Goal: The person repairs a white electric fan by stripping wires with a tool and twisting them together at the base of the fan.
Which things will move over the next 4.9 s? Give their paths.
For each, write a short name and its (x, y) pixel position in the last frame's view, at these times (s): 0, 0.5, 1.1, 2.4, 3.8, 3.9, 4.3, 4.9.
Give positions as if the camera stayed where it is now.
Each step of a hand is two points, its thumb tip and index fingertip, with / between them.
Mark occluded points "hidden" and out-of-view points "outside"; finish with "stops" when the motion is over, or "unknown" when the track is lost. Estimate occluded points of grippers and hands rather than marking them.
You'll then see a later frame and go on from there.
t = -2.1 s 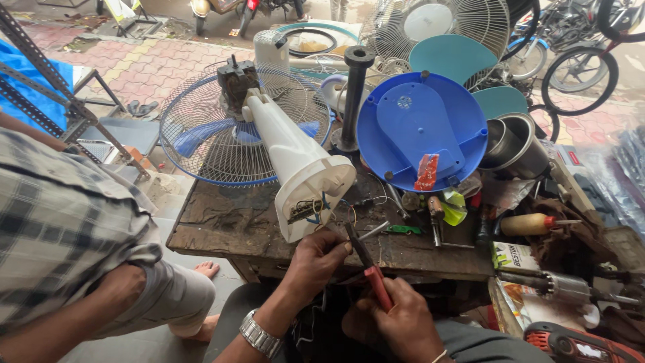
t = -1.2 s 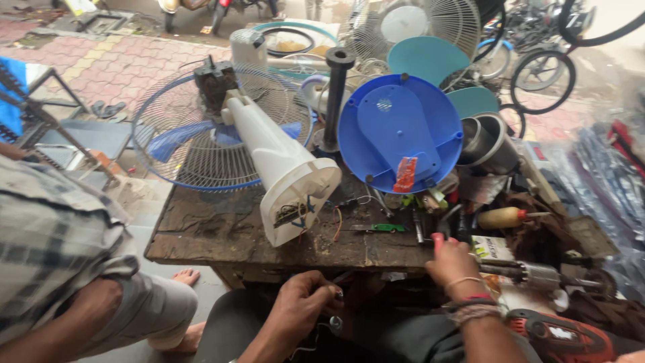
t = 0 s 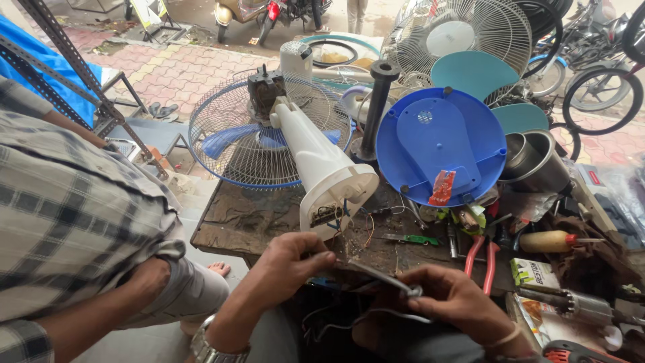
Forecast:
red-handled pliers: (484, 245) (484, 245) (484, 245) (484, 245) (434, 260) (420, 262) (432, 268) (415, 265)
grey power cord: (383, 277) (352, 211) (349, 206) (355, 278) (354, 249) (351, 245) (352, 235) (345, 232)
left hand: (333, 257)/(330, 265) (339, 249)/(342, 258) (338, 238)/(342, 247) (353, 261)/(356, 266) (359, 257)/(362, 254) (356, 248)/(358, 243) (354, 233)/(351, 228) (359, 242)/(356, 239)
right hand: (412, 301)/(400, 281) (374, 171)/(372, 165) (362, 171)/(365, 167) (396, 333)/(384, 321) (407, 305)/(394, 276) (399, 311)/(382, 281) (403, 326)/(374, 294) (385, 327)/(369, 304)

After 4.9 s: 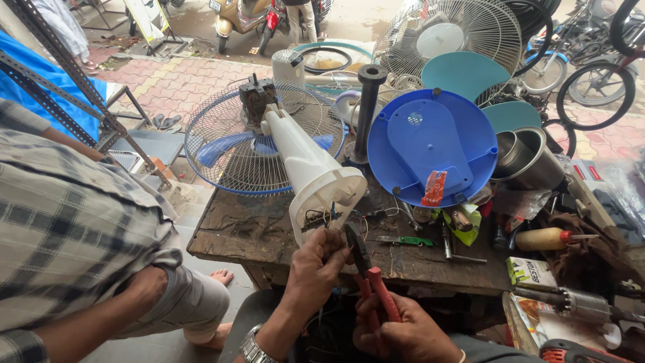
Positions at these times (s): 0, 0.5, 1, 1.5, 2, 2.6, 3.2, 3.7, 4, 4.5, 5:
red-handled pliers: (369, 276) (363, 280) (360, 282) (361, 290) (407, 264) (369, 282) (363, 292) (403, 281) (461, 256) (467, 245) (474, 243)
grey power cord: (334, 240) (332, 248) (328, 249) (319, 301) (317, 299) (334, 242) (328, 250) (345, 272) (336, 281) (337, 287) (354, 286)
left hand: (348, 249)/(345, 246) (343, 253)/(347, 252) (338, 259)/(340, 260) (335, 263)/(337, 267) (330, 251)/(338, 250) (343, 255)/(343, 254) (340, 260)/(343, 267) (338, 269)/(340, 270) (337, 283)/(343, 276) (343, 271)/(347, 276) (355, 277)/(361, 283)
right hand: (377, 334)/(361, 311) (378, 333)/(362, 280) (367, 330)/(355, 295) (386, 345)/(367, 332) (408, 312)/(388, 287) (385, 336)/(363, 294) (393, 344)/(372, 331) (406, 322)/(394, 303) (455, 293)/(467, 281) (447, 260)/(468, 240) (370, 289)/(365, 274)

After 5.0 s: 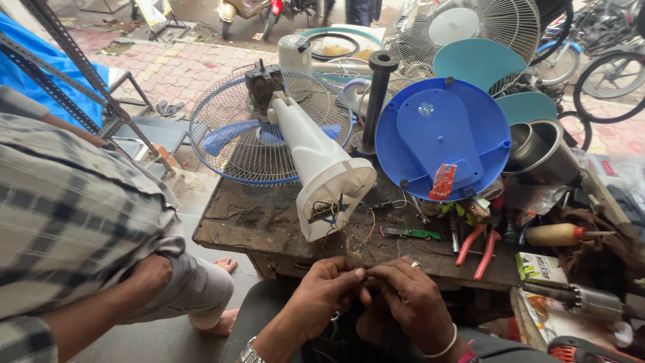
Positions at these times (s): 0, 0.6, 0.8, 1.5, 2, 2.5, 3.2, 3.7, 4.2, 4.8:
grey power cord: (361, 278) (364, 282) (364, 278) (366, 283) (364, 285) (365, 284) (367, 285) (367, 279) (370, 282) (375, 277)
left hand: (362, 269)/(368, 276) (366, 287)/(363, 283) (361, 278)/(360, 283) (365, 287)/(362, 283) (362, 282)/(359, 292) (362, 286)/(360, 283) (364, 288)/(361, 286) (365, 277)/(368, 292) (367, 288)/(363, 283) (369, 285)/(368, 281)
right hand: (377, 282)/(372, 267) (377, 285)/(375, 289) (386, 282)/(380, 283) (377, 290)/(376, 284) (377, 295)/(376, 276) (377, 288)/(375, 287) (373, 286)/(377, 283) (380, 287)/(378, 264) (380, 284)/(381, 278) (404, 268)/(388, 270)

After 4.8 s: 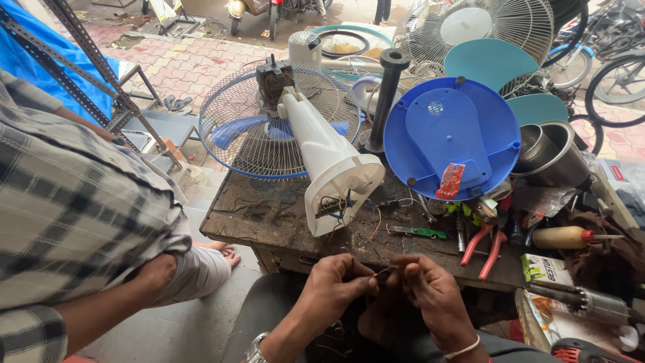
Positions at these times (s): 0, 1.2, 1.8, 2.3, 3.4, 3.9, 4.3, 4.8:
grey power cord: (377, 275) (363, 269) (362, 263) (360, 261) (351, 254) (347, 254) (349, 253) (355, 251)
white electric fan with blue blades: (308, 136) (313, 131) (317, 127) (318, 126) (316, 127) (313, 129) (316, 128) (318, 127)
left hand: (371, 283)/(370, 279) (353, 227)/(358, 225) (352, 222)/(355, 221) (351, 221)/(354, 221) (342, 218)/(341, 213) (340, 220)/(340, 213) (339, 220)/(340, 212) (346, 218)/(346, 214)
right hand: (406, 267)/(390, 268) (399, 210)/(400, 205) unknown

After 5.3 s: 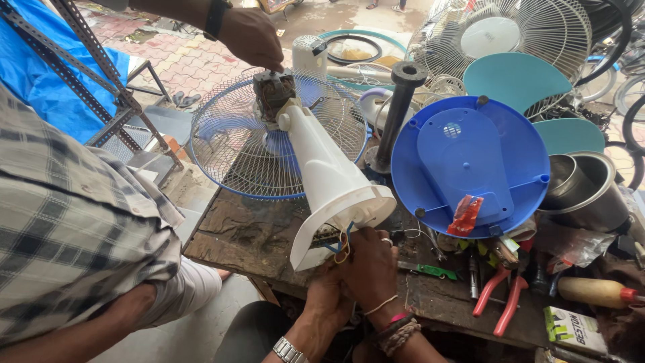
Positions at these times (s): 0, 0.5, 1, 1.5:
grey power cord: (353, 308) (350, 314) (350, 310) (349, 272)
right hand: (341, 254)/(348, 243) (339, 245)/(347, 239) (341, 245)/(347, 245) (347, 242)/(350, 233)

